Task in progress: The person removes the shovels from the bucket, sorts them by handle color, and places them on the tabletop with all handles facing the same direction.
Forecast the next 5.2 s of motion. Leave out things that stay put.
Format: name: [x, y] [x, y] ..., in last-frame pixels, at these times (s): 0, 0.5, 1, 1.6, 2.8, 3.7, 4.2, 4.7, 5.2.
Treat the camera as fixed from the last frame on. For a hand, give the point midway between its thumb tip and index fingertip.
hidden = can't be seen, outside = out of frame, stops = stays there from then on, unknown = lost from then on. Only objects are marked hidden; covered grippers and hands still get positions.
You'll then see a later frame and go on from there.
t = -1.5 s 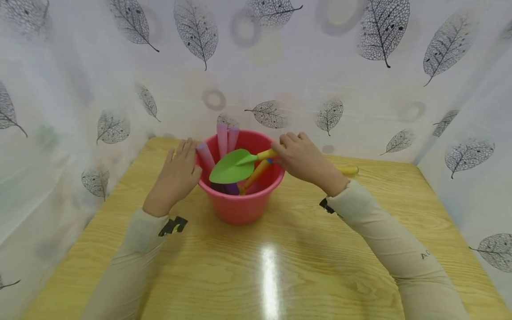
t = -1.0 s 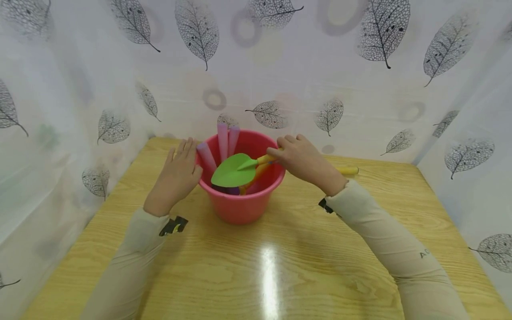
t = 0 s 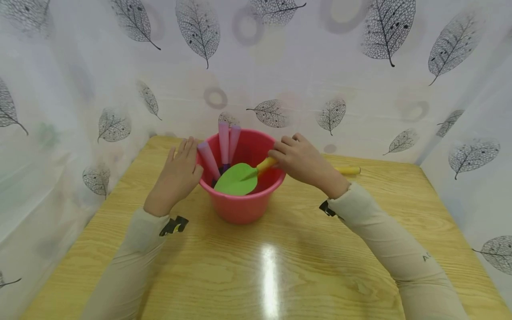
green shovel with yellow handle: [254, 172] [255, 169] [255, 164] [258, 161] [286, 154] [307, 152] [315, 152] [322, 155] [327, 159]
right hand: [271, 162] [273, 160] [274, 158] [278, 156] [306, 152] [329, 150] [336, 151] [344, 155] [349, 160]

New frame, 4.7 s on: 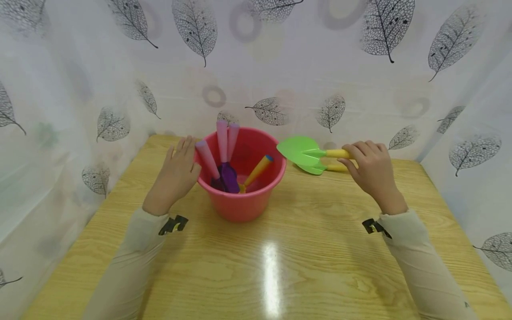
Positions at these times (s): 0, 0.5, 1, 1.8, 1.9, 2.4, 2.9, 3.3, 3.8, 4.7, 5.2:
green shovel with yellow handle: [321, 153] [325, 156] [328, 159] [331, 161] [332, 162] [333, 164] [333, 166] [333, 168] [333, 169] [333, 171] [333, 173]
right hand: [342, 153] [347, 158] [350, 160] [352, 162] [352, 163] [355, 165] [354, 168] [354, 170] [351, 171] stops

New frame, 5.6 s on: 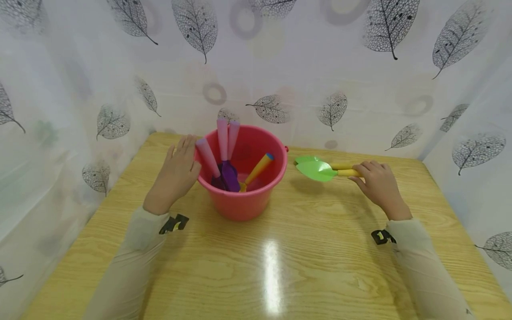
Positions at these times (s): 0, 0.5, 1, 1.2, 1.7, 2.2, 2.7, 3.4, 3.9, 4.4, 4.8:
green shovel with yellow handle: [334, 172] [333, 174] [332, 175] [331, 175] [330, 176] [330, 177] [330, 178] [330, 180] stops
right hand: [353, 174] [350, 175] [350, 178] [348, 177] [345, 177] [346, 179] [346, 180] [345, 181] stops

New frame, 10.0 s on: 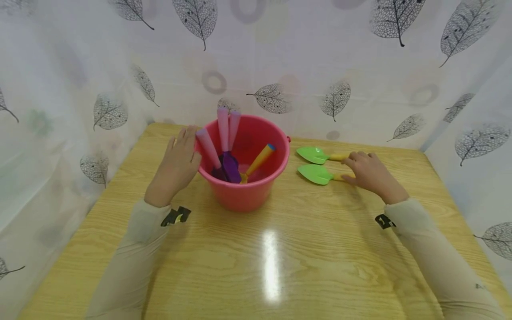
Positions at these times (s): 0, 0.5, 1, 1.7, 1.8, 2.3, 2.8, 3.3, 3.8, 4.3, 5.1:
right hand: [343, 172] [338, 168] [321, 152] [272, 147] [267, 147] [252, 153] [246, 150] [228, 131] [222, 125] [213, 131] [225, 134]

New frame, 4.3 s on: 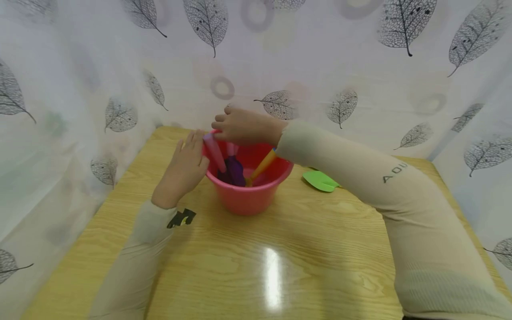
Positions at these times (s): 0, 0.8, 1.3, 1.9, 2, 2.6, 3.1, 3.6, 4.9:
purple shovel with pink handle: [232, 156] [235, 159] [237, 161] [240, 165] [240, 165] [245, 166] [249, 164] [251, 157] [267, 139]
purple shovel with pink handle: [223, 171] [224, 171] [228, 168] [233, 168] [233, 168] [236, 167] [240, 169] stops
purple shovel with pink handle: [237, 151] [243, 154] [247, 158] [249, 160] [249, 160] hidden hidden hidden [252, 156]
right hand: [221, 136] [232, 138] [235, 140] [240, 153] [241, 153] [247, 153] [255, 146] [261, 142] [283, 132]

